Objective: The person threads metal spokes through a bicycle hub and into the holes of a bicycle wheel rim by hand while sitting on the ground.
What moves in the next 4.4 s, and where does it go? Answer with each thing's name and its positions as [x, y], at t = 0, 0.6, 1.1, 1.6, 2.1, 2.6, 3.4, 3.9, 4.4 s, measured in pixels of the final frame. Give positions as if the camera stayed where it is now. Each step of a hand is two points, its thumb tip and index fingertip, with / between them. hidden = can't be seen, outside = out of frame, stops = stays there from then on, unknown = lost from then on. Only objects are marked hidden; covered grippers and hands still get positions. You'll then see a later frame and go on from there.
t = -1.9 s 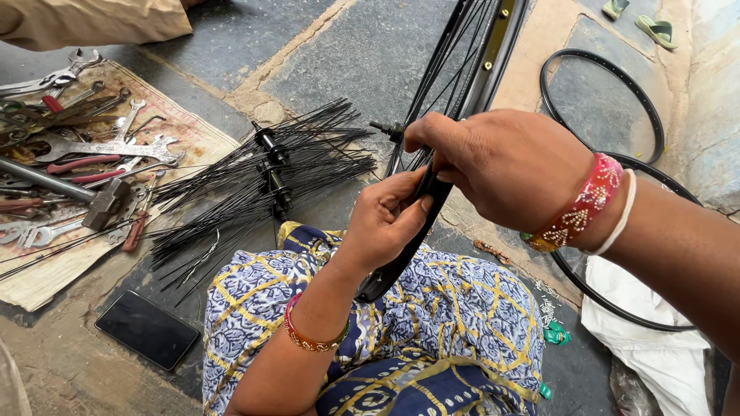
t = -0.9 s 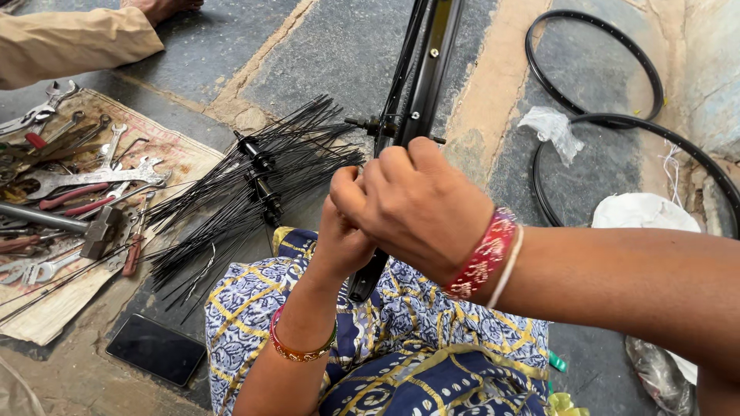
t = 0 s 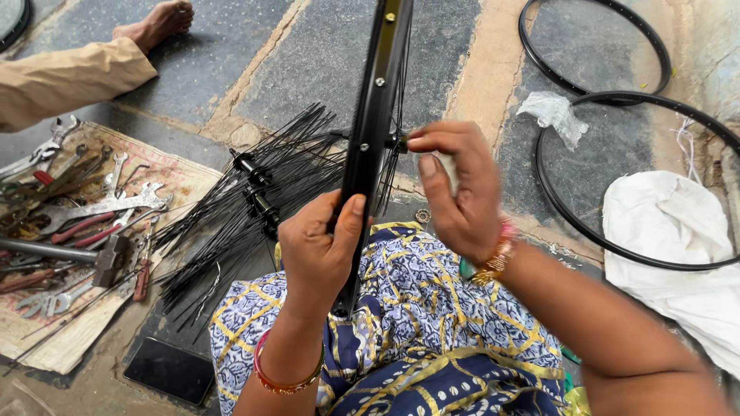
black spoked bicycle wheel: [370, 139] [378, 122] [365, 126] [371, 127] [366, 124] [369, 122] [362, 128] [360, 128] [366, 131]
left hand: [360, 197]/[356, 190] [338, 205]/[334, 195] [336, 196]/[332, 184] [334, 203]/[313, 178] [332, 247]/[333, 228] [340, 247]/[342, 222] [335, 237]/[345, 218] [268, 264]/[252, 258] unknown
right hand: [410, 169]/[398, 155] [346, 200]/[339, 188] [349, 201]/[353, 175] [345, 192]/[355, 189] [353, 166]/[335, 148] [357, 145]/[371, 149] [368, 133]/[369, 130] [465, 195]/[476, 179] [516, 261]/[521, 262]

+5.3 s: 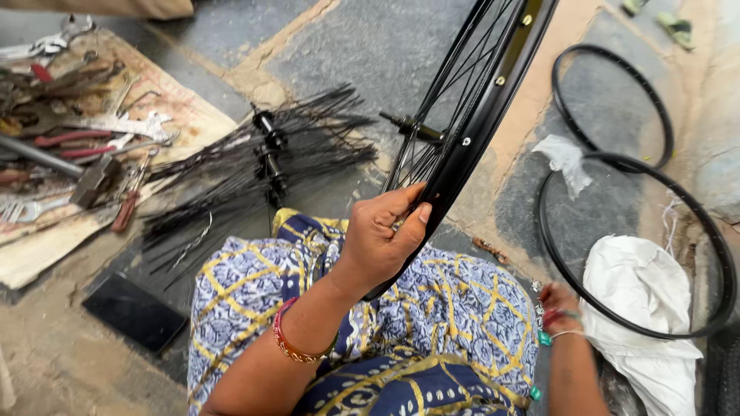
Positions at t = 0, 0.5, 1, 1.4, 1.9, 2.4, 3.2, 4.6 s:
black spoked bicycle wheel: [445, 133] [449, 149] [434, 144] [436, 144] [437, 145] [435, 145] [442, 137] [447, 136]
left hand: [427, 210]/[431, 185] [431, 224]/[439, 205] [433, 228]/[441, 205] [436, 237]/[439, 203] [415, 241]/[420, 205] [405, 228]/[395, 198] [392, 235]/[391, 223] [389, 230]/[389, 220]
right hand: [553, 265]/[551, 270] [475, 226]/[463, 209] [450, 222]/[413, 178] [412, 234]/[410, 204] [408, 235]/[402, 207] [431, 212]/[426, 190] [397, 227]/[409, 216] [392, 217]/[410, 218]

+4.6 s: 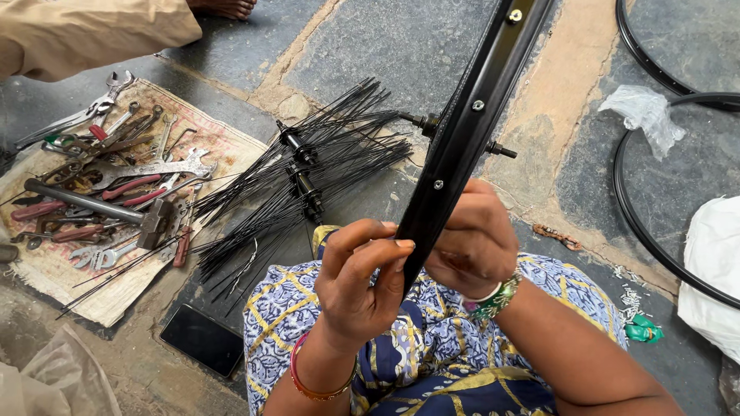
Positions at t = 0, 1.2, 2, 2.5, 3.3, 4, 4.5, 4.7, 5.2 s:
black spoked bicycle wheel: [457, 136] [456, 135] [424, 109] [465, 114] [472, 121] [459, 107] [462, 114] stops
left hand: [403, 251]/[399, 242] [396, 241]/[382, 232] [346, 195]/[307, 156] [369, 130]/[335, 76] [358, 104]/[340, 46] [372, 139]/[393, 127] [384, 157]/[399, 140] [397, 173]/[397, 164] [407, 167]/[399, 154]
right hand: [403, 238]/[422, 239] [408, 213]/[400, 203] [409, 207]/[431, 170] [404, 186]/[409, 179] [445, 226]/[437, 226] [426, 273]/[412, 275] [390, 179]/[376, 223] [391, 202]/[372, 251] [406, 212]/[411, 211]

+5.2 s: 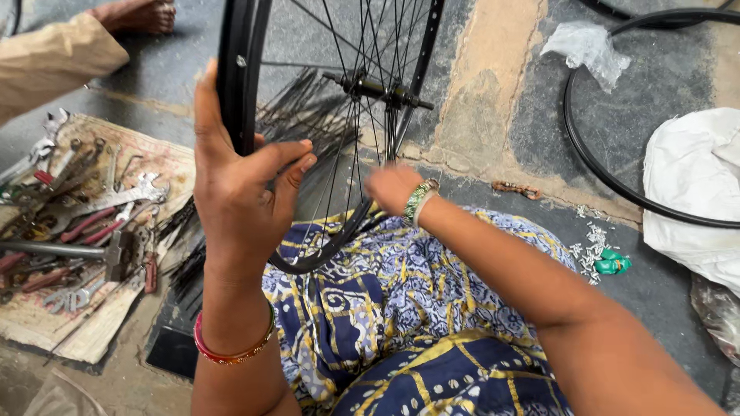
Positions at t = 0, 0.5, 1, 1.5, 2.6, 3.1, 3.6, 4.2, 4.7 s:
black spoked bicycle wheel: [353, 92] [353, 91] [356, 94] [356, 92] [333, 111] [337, 110] [320, 115] [383, 81] [364, 85]
left hand: [313, 155]/[300, 144] [310, 149]/[298, 145] [304, 149]/[290, 143] [304, 147]/[291, 143] [279, 179]/[259, 127] [316, 188]/[323, 156] [316, 205]/[328, 165] [298, 252]/[301, 221] [322, 246]/[327, 223]
right hand: [374, 195]/[379, 193] [375, 146]/[383, 135] [362, 168]/[365, 152] [382, 120]/[384, 114] [355, 139]/[350, 138] [348, 144]/[344, 139] [549, 172]/[557, 160] [552, 224]/[560, 220] [581, 193]/[585, 189]

